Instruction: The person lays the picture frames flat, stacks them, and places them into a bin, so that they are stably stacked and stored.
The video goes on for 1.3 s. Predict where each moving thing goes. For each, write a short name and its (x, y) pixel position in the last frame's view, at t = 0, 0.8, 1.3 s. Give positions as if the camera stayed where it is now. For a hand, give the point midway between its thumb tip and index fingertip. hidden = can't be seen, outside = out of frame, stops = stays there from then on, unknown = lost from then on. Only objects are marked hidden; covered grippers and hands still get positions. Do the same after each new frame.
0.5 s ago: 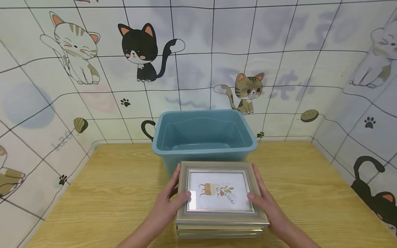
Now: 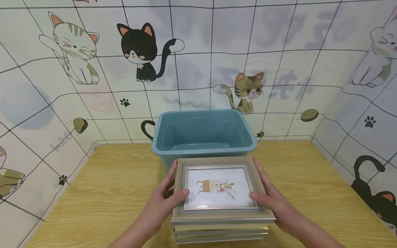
stack of picture frames: (220, 195) (216, 187) (215, 178)
left hand: (184, 174) (178, 166) (174, 156)
right hand: (256, 172) (253, 161) (255, 148)

